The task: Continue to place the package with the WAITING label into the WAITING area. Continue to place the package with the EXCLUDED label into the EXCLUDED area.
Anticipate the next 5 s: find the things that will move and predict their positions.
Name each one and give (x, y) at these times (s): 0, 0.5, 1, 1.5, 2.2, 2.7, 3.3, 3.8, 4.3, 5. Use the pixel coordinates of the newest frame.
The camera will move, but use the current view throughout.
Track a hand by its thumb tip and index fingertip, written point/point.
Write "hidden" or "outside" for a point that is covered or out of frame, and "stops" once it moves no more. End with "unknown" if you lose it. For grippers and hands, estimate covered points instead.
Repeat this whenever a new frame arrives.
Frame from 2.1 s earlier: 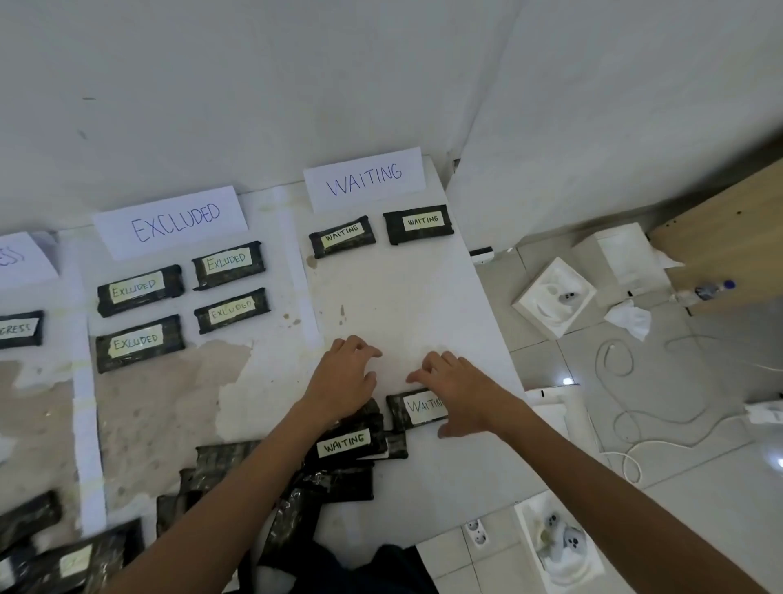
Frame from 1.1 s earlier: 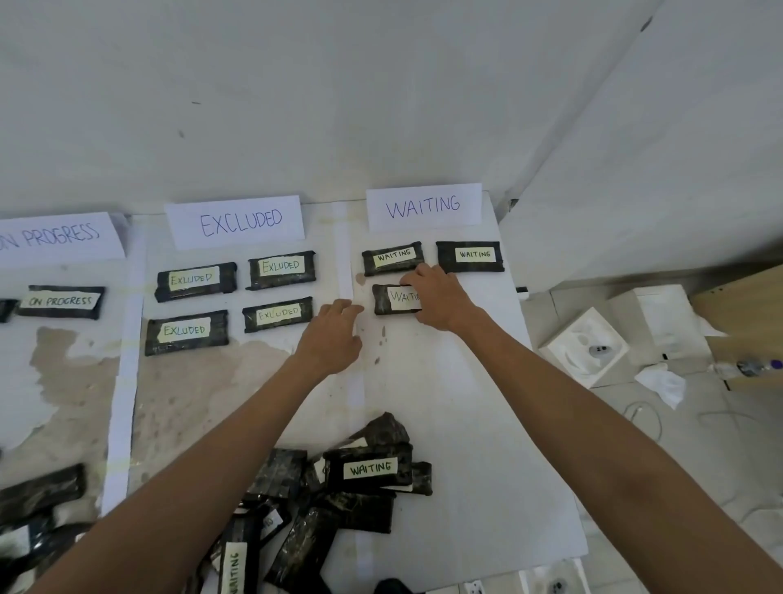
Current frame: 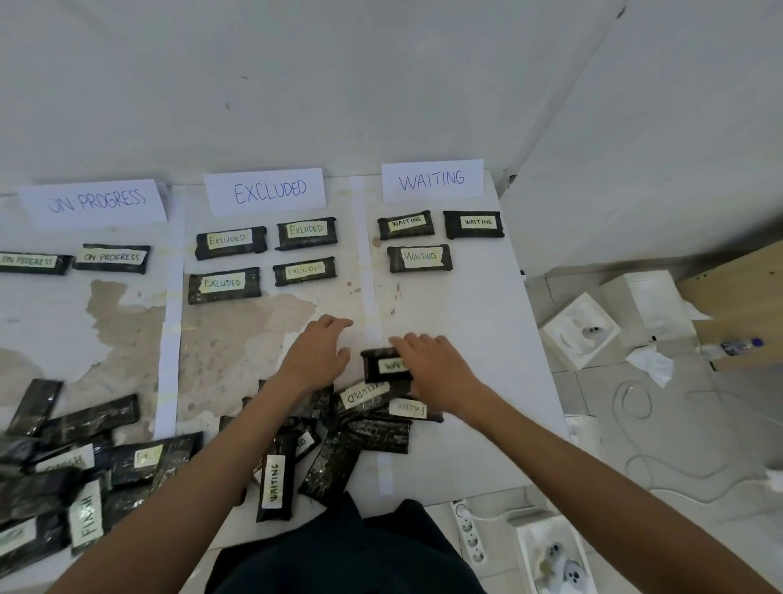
black package with WAITING label: (393, 365) (469, 286) (482, 255) stops
thick black package with EXCLUDED label: (363, 396) (363, 396) (363, 396) (363, 396) (367, 393) (336, 354) (270, 326) (256, 315) (266, 313) (266, 313)
small black package with EXCLUDED label: (414, 409) (414, 409) (414, 409) (414, 409) (414, 409) (414, 409) (414, 409) (414, 409) (414, 409) (376, 374)
left hand: (346, 345)/(349, 316) (386, 323)/(391, 299) (403, 304)/(407, 282) (400, 335)/(400, 313) (380, 378)/(380, 366) (323, 345)/(309, 330) (231, 342)/(223, 323) (218, 341)/(226, 325) (280, 368)/(281, 335) (291, 368)/(298, 343)
right hand: (408, 375)/(391, 336) (483, 305)/(476, 267) (499, 269)/(488, 241) (475, 285)/(466, 253) (411, 355)/(411, 320) (346, 380)/(364, 337) (309, 344)/(300, 312) (292, 321)/(280, 297) (340, 346)/(324, 315) (399, 376)/(380, 357)

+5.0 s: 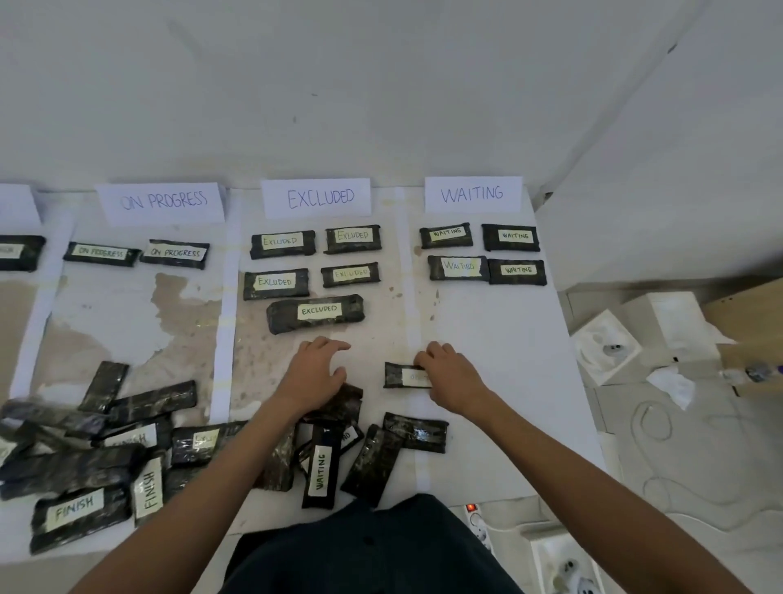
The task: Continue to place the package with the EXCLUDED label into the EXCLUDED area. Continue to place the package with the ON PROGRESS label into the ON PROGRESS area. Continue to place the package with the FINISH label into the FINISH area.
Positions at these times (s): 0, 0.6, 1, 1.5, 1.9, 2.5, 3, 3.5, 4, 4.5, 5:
small black package with EXCLUDED label: (414, 376) (367, 337) stops
black package with ON PROGRESS label: (338, 402) (329, 399) (318, 366) (296, 378) (256, 365) (153, 305) (173, 293) (165, 293) stops
black package with FINISH label: (153, 402) (153, 402) (153, 402) (153, 402) (153, 402) (153, 402) (153, 402) (157, 402) (167, 406) (141, 397) (128, 387)
left hand: (340, 365)/(346, 342) (294, 401)/(324, 373) (298, 375)/(307, 362) (271, 373)/(289, 355) (240, 367)/(249, 342) (148, 326)/(147, 286) (161, 309)/(172, 274) (156, 411)/(170, 376) (148, 437)/(159, 408) (129, 396)/(148, 371) (129, 397)/(127, 378)
right hand: (438, 379)/(420, 360) (382, 352)/(369, 318) (356, 368)/(353, 334) (330, 397)/(325, 345) (292, 378)/(279, 335) (186, 327)/(193, 283) (203, 326)/(214, 292) (184, 363)/(183, 334) (182, 392)/(183, 360) (162, 403)/(152, 346) (119, 417)/(133, 375)

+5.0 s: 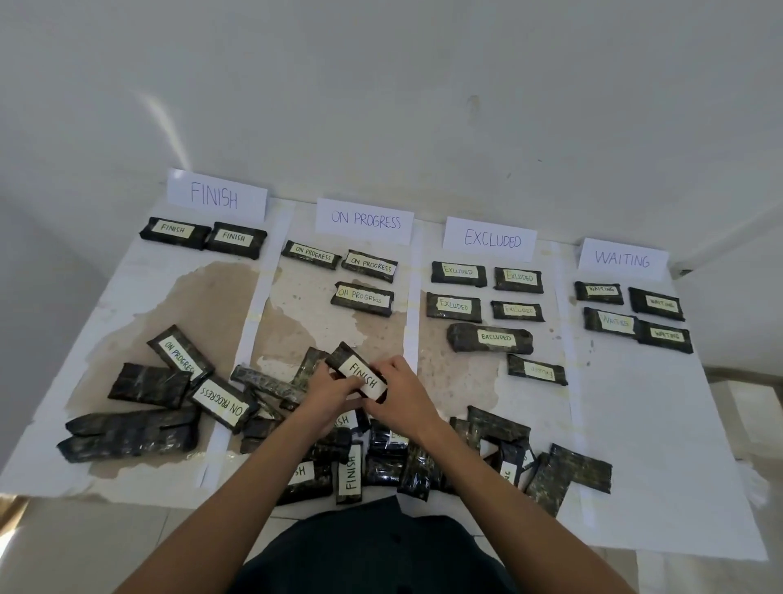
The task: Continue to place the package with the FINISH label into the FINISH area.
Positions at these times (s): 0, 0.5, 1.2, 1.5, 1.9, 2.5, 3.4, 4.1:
black package with FINISH label: (358, 374) (341, 374) (235, 319) (220, 274) (227, 273) (221, 270) stops
slim black package with EXCLUDED label: (269, 385) (269, 385) (269, 385) (269, 385) (269, 385) (283, 391) (287, 364) (437, 362)
left hand: (361, 383)/(352, 366) (338, 388)/(335, 339) (220, 328)/(232, 303) (202, 279)/(213, 260) (216, 285)/(223, 256) (259, 392)/(277, 375) (277, 347)/(290, 360) (383, 370)/(396, 350)
right hand: (362, 398)/(367, 364) (351, 390)/(345, 353) (282, 353)/(288, 316) (266, 337)/(280, 305) (263, 337)/(280, 315) (303, 342)/(299, 330) (312, 374)/(304, 353) (460, 377)/(456, 358)

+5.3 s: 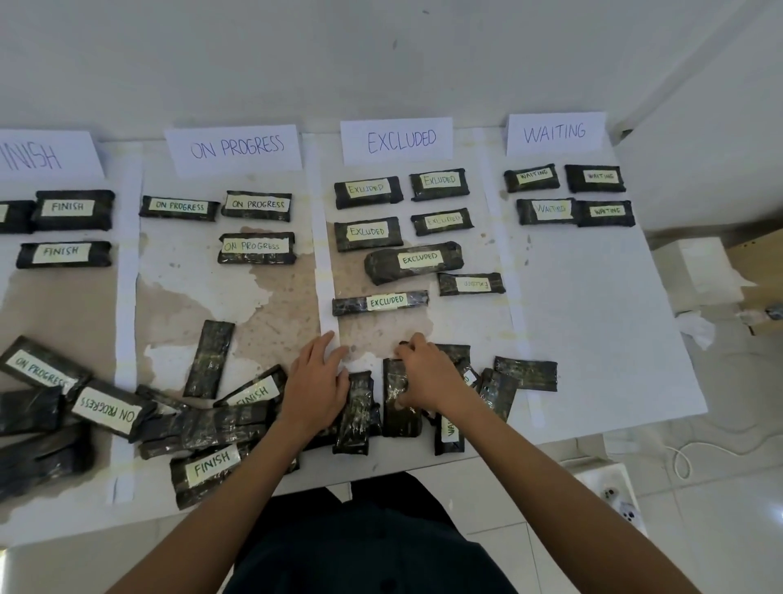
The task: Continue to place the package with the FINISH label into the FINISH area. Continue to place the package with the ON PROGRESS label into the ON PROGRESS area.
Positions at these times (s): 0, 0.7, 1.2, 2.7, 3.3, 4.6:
black package with FINISH label: (401, 397) (383, 349) (364, 332) (29, 322) outside outside
black package with ON PROGRESS label: (44, 369) (44, 369) (44, 369) (44, 369) (44, 369) (37, 353)
left hand: (342, 369)/(342, 353) (365, 345)/(374, 346) (349, 335)/(349, 330) (18, 342)/(14, 288) outside (19, 373)/(29, 334)
right hand: (396, 404)/(398, 350) (404, 373)/(398, 363) (369, 379)/(377, 336) (102, 316)/(99, 284) (111, 308)/(114, 283) (109, 328)/(106, 304)

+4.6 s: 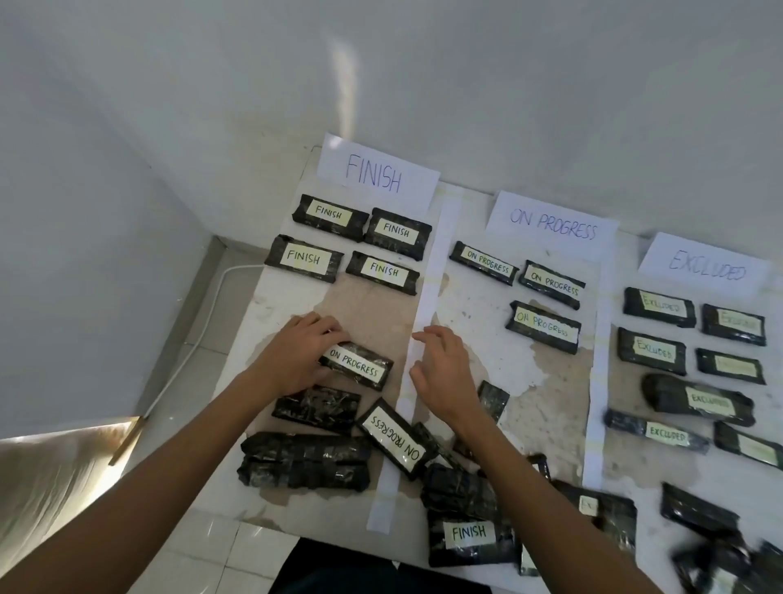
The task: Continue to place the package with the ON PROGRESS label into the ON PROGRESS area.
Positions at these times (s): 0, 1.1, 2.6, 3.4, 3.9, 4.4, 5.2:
black package with ON PROGRESS label: (355, 361) (463, 309) (465, 315) stops
black package with ON PROGRESS label: (395, 437) (395, 437) (407, 422) (508, 399) (544, 373) stops
black package with ON PROGRESS label: (485, 412) (485, 412) (485, 412) (485, 412) (484, 419) (484, 406) (481, 395)
left hand: (333, 372)/(348, 339) (443, 315)/(451, 283) (409, 444)/(412, 399) (505, 413)/(497, 408) (505, 412)/(487, 385) (494, 411)/(484, 379) (470, 396)/(465, 384)
right hand: (417, 362)/(415, 335) (527, 380)/(523, 372) (498, 414)/(484, 397) (502, 435)/(513, 387) (565, 387)/(548, 353) (564, 390)/(553, 351) (509, 420)/(504, 380)

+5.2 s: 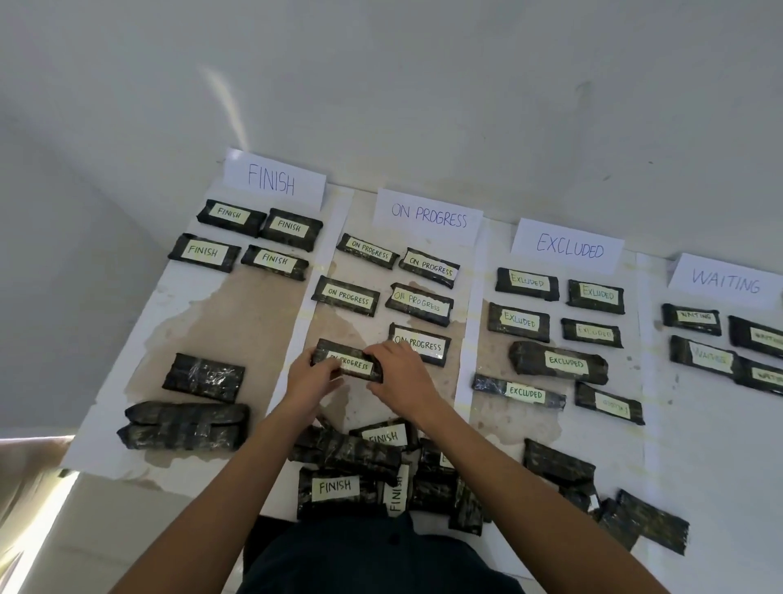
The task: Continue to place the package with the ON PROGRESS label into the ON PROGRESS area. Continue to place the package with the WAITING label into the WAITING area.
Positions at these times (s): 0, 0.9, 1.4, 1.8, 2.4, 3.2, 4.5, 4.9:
black package with ON PROGRESS label: (349, 361) (343, 340) (342, 336) (342, 336) (342, 336) (342, 336) (342, 336) hidden
long black package with WAITING label: (346, 453) (346, 453) (340, 447) (374, 431) (443, 406) (493, 447) (709, 404) (709, 400)
left hand: (335, 361)/(335, 352) (315, 347)/(310, 329) (312, 470)/(328, 427) (331, 411)/(341, 424) (416, 396)/(416, 396) (517, 453)/(514, 443) (676, 400)/(670, 374) (672, 401)/(667, 374)
right hand: (368, 379)/(365, 345) (365, 361)/(359, 336) (364, 477)/(351, 429) (397, 422)/(389, 421) (472, 424)/(461, 415) (527, 469)/(512, 425) (745, 428)/(737, 395) (743, 419)/(736, 389)

